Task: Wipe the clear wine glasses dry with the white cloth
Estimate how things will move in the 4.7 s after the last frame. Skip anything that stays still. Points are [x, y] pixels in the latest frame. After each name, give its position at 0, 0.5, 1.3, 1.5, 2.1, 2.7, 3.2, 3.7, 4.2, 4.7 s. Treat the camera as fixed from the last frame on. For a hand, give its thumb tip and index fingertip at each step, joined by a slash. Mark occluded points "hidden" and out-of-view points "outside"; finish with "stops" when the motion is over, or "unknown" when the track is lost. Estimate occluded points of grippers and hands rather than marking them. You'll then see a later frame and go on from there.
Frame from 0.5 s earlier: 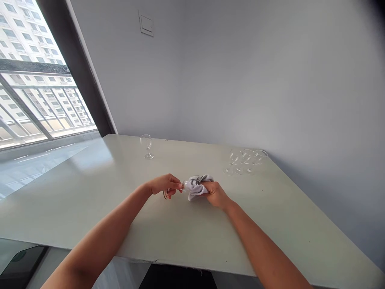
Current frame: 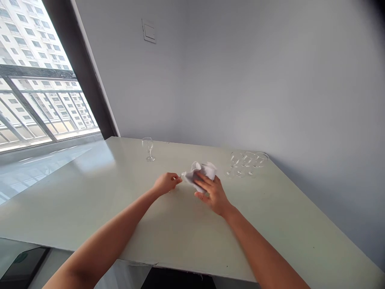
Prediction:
white cloth: [202, 175] [206, 189] [201, 189] [197, 193] [201, 183] [199, 185] [189, 196] [204, 191] [199, 196] [192, 209]
clear wine glass: [187, 176] [201, 193] [204, 177] [198, 177] [188, 180] [186, 182] [182, 180] [186, 173] [188, 183] [191, 178]
left hand: [180, 182]/[178, 185] [195, 196]/[193, 194] [198, 193]/[202, 180] [190, 179]/[191, 171] [193, 182]/[188, 174] [191, 181]/[187, 176] [184, 176]/[184, 178] [182, 173]/[182, 166] [196, 192]/[189, 173] [194, 187]/[194, 183]
right hand: [199, 191]/[195, 180] [206, 181]/[203, 186] [200, 183]/[197, 183] [201, 184]/[197, 188] [197, 190]/[198, 192] [197, 193]/[197, 195] [194, 202]/[189, 201] [206, 180]/[201, 185] [201, 181]/[194, 184] [193, 188]/[191, 197]

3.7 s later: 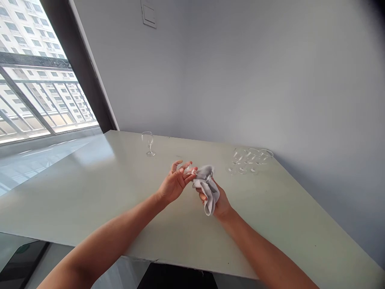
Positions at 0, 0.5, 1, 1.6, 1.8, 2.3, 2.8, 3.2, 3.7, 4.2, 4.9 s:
white cloth: [207, 189] [201, 194] [194, 207] [191, 196] [198, 203] [198, 203] [200, 204] [200, 202] [198, 200] [195, 200] [205, 194]
clear wine glass: [188, 170] [190, 180] [193, 174] [176, 157] [193, 169] [213, 176] [221, 163] [222, 158] stops
clear wine glass: [148, 143] [148, 143] [148, 143] [148, 143] [148, 143] [148, 143] [148, 143] [148, 143] [148, 143] [148, 143] [172, 152]
left hand: [184, 170]/[184, 163] [198, 190]/[191, 170] [195, 184]/[196, 179] [182, 167]/[181, 165] [193, 179]/[195, 175] [202, 195]/[193, 170] [189, 196]/[199, 185] [189, 195]/[197, 182] [193, 191]/[195, 178] [167, 162]/[160, 156] [176, 158]/[171, 153]
right hand: [209, 177]/[203, 182] [203, 178]/[196, 181] [194, 185]/[192, 193] [197, 191]/[196, 182] [202, 185]/[199, 182] [199, 184]/[196, 183] [217, 169]/[218, 173] [220, 166]/[220, 168] [223, 166]/[222, 172] [200, 185]/[199, 189] [211, 179]/[211, 174]

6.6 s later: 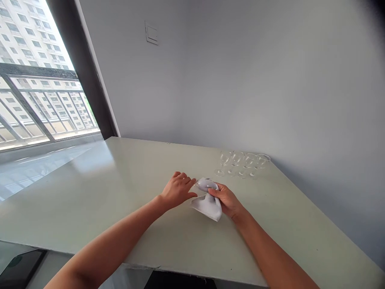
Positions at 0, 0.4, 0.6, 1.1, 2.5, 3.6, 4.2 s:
white cloth: [208, 201] [210, 205] [208, 203] [205, 204] [206, 193] [207, 186] [205, 195]
clear wine glass: [201, 185] [202, 188] [201, 186] [201, 187] [206, 197] [207, 182] [207, 183]
left hand: [197, 192]/[196, 187] [198, 193]/[193, 198] [197, 190]/[196, 187] [194, 189]/[195, 184] [200, 204]/[198, 196] [198, 192]/[199, 177] [202, 197]/[202, 179]
right hand: [208, 191]/[203, 189] [211, 194]/[206, 192] [210, 189]/[203, 187] [208, 191]/[202, 187] [209, 188]/[201, 189] [212, 186]/[207, 178] [207, 188]/[201, 190]

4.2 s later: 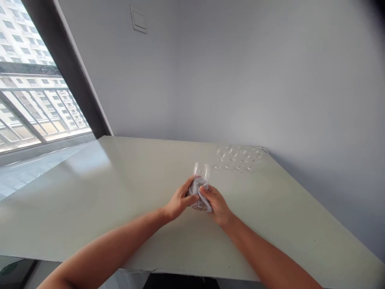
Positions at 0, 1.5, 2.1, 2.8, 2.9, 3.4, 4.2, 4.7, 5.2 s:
white cloth: [200, 193] [188, 195] [199, 198] [195, 214] [197, 215] [199, 215] [202, 213] [202, 211] [199, 193]
clear wine glass: [201, 181] [183, 180] [179, 175] [184, 184] [180, 182] [176, 170] [203, 157] [206, 157] [206, 157]
left hand: [198, 195]/[197, 177] [191, 183]/[189, 183] [189, 178]/[191, 179] [195, 189]/[186, 184] [193, 186]/[184, 182] [185, 177]/[182, 175] [208, 163]/[205, 162] [208, 165]/[206, 162] [182, 170]/[188, 169]
right hand: [202, 186]/[197, 188] [189, 208]/[180, 199] [203, 186]/[195, 184] [191, 189]/[187, 193] [192, 191]/[189, 196] [194, 196]/[200, 205] [199, 197]/[202, 199] [202, 190]/[208, 197] [211, 180]/[207, 178]

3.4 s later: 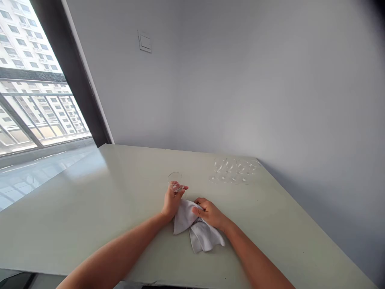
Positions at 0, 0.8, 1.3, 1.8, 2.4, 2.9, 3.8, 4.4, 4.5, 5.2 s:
white cloth: [197, 227] [199, 225] [199, 223] [198, 205] [171, 235] [165, 175] [71, 202] [176, 216] [183, 217] [279, 208]
clear wine glass: [176, 183] [201, 169] [205, 169] stops
left hand: [184, 189]/[181, 187] [206, 175]/[203, 173] [206, 176]/[204, 173] [182, 183]/[188, 181] [185, 243]/[188, 213] [173, 180]/[171, 170] [89, 197]/[80, 189] [177, 206]/[182, 198] [174, 202]/[179, 195] [173, 201]/[176, 198]
right hand: [193, 209]/[199, 216] [198, 208]/[200, 210] [201, 201]/[206, 209] [209, 193]/[206, 191] [206, 195]/[202, 197] [205, 196]/[202, 197] [202, 197]/[199, 199] [183, 212]/[179, 206] [179, 221]/[179, 203] [270, 211]/[277, 205]

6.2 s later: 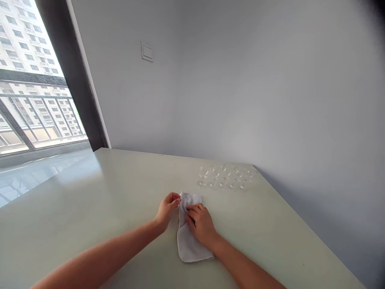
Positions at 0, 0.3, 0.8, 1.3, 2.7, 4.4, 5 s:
white cloth: [192, 228] [198, 235] stops
clear wine glass: [213, 175] [213, 175] [213, 175] [213, 175] [156, 172] [122, 173] [122, 173]
clear wine glass: [203, 175] [201, 177] [180, 172] [131, 165] stops
clear wine glass: [224, 176] [224, 176] [224, 176] [224, 176] [224, 176] [186, 177] [129, 183]
left hand: [179, 200]/[181, 200] [203, 186]/[199, 172] [183, 175]/[183, 174] [136, 169]/[134, 168] [159, 173]/[158, 173] [191, 183]/[190, 180] [137, 185]/[136, 186]
right hand: [188, 215]/[184, 218] [193, 216]/[189, 220] [193, 218]/[190, 222] [194, 218]/[191, 223] [193, 217]/[190, 221] [189, 186]/[189, 175] [197, 197]/[193, 194]

